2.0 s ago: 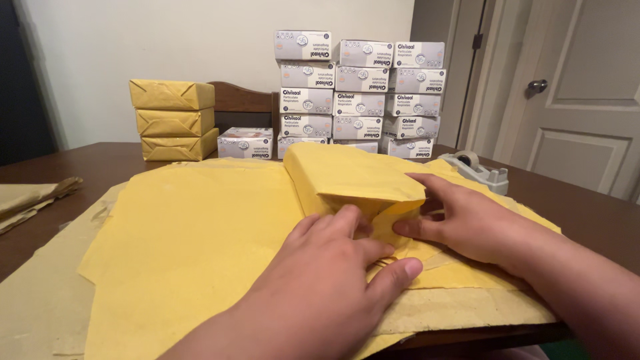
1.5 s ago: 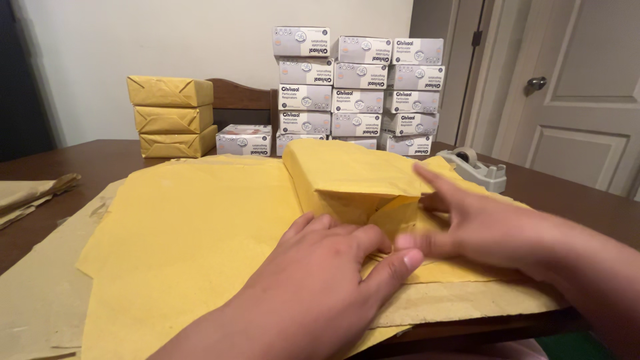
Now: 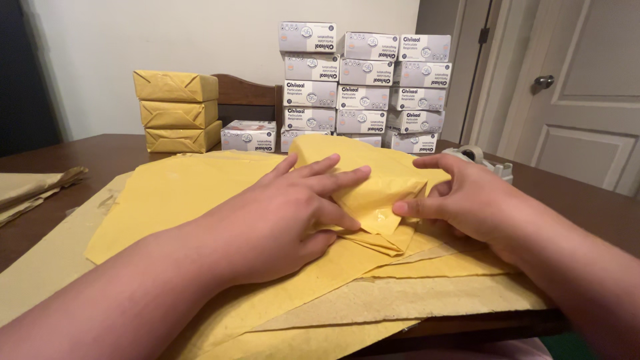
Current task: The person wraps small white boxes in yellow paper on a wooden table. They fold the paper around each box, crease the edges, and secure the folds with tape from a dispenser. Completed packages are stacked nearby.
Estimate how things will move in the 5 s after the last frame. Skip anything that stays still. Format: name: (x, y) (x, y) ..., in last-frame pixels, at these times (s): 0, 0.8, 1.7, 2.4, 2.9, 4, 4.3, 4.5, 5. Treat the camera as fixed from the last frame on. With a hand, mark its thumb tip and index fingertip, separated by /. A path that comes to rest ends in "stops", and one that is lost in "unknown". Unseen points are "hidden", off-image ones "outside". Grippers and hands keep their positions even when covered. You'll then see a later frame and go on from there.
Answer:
left hand: (326, 238)/(354, 233) (361, 249)/(374, 230) (368, 227)/(362, 215) (367, 243)/(359, 243) (363, 233)/(357, 212) (365, 221)/(350, 160) (334, 215)/(337, 205) (340, 231)/(342, 221) (364, 253)/(358, 249)
right hand: (401, 211)/(422, 170) (413, 210)/(413, 163) (397, 222)/(392, 220) (396, 245)/(384, 225) (392, 223)/(393, 213) (389, 190)/(388, 165) (393, 216)/(382, 198) (398, 258)/(385, 247) (405, 250)/(393, 228)

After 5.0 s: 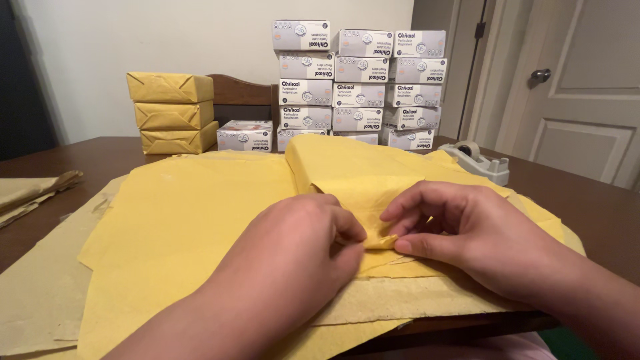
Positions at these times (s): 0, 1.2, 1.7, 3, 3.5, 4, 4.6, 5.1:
box wrapped in yellow paper: (354, 176) (367, 176) (359, 172) (354, 163) (353, 166) (353, 168) (354, 170) (338, 169)
left hand: (358, 251)/(352, 247) (373, 194)/(371, 156) (351, 227)/(379, 166) (364, 216)/(356, 214) (360, 200)/(363, 177) (364, 211)/(366, 179) (354, 200)/(360, 170) (338, 195)/(340, 171)
right hand: (400, 247)/(388, 226) (388, 254)/(377, 244) (386, 251)/(379, 241) (378, 223)/(387, 213) (377, 216)/(380, 204) (378, 203)/(392, 193) (382, 194)/(406, 174) (460, 123)/(455, 123)

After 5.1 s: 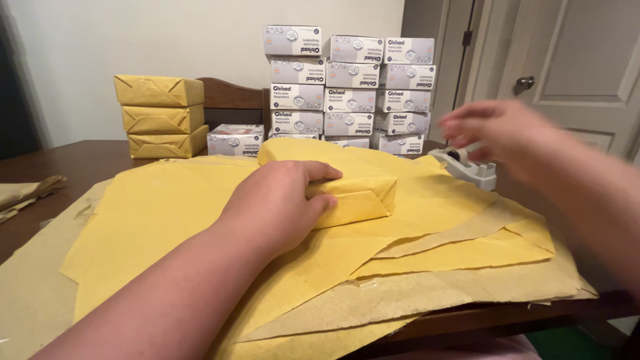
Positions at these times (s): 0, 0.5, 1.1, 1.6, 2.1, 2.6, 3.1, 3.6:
piece of clear tape: hidden hidden hidden hidden hidden hidden (355, 175) (336, 185)
right hand: (451, 129)/(445, 128) (479, 162)/(483, 169) (496, 147)/(498, 154) (517, 164)/(512, 176) (513, 183)/(511, 191) (519, 185)/(514, 193) (378, 165)/(383, 133) (364, 181)/(375, 178)

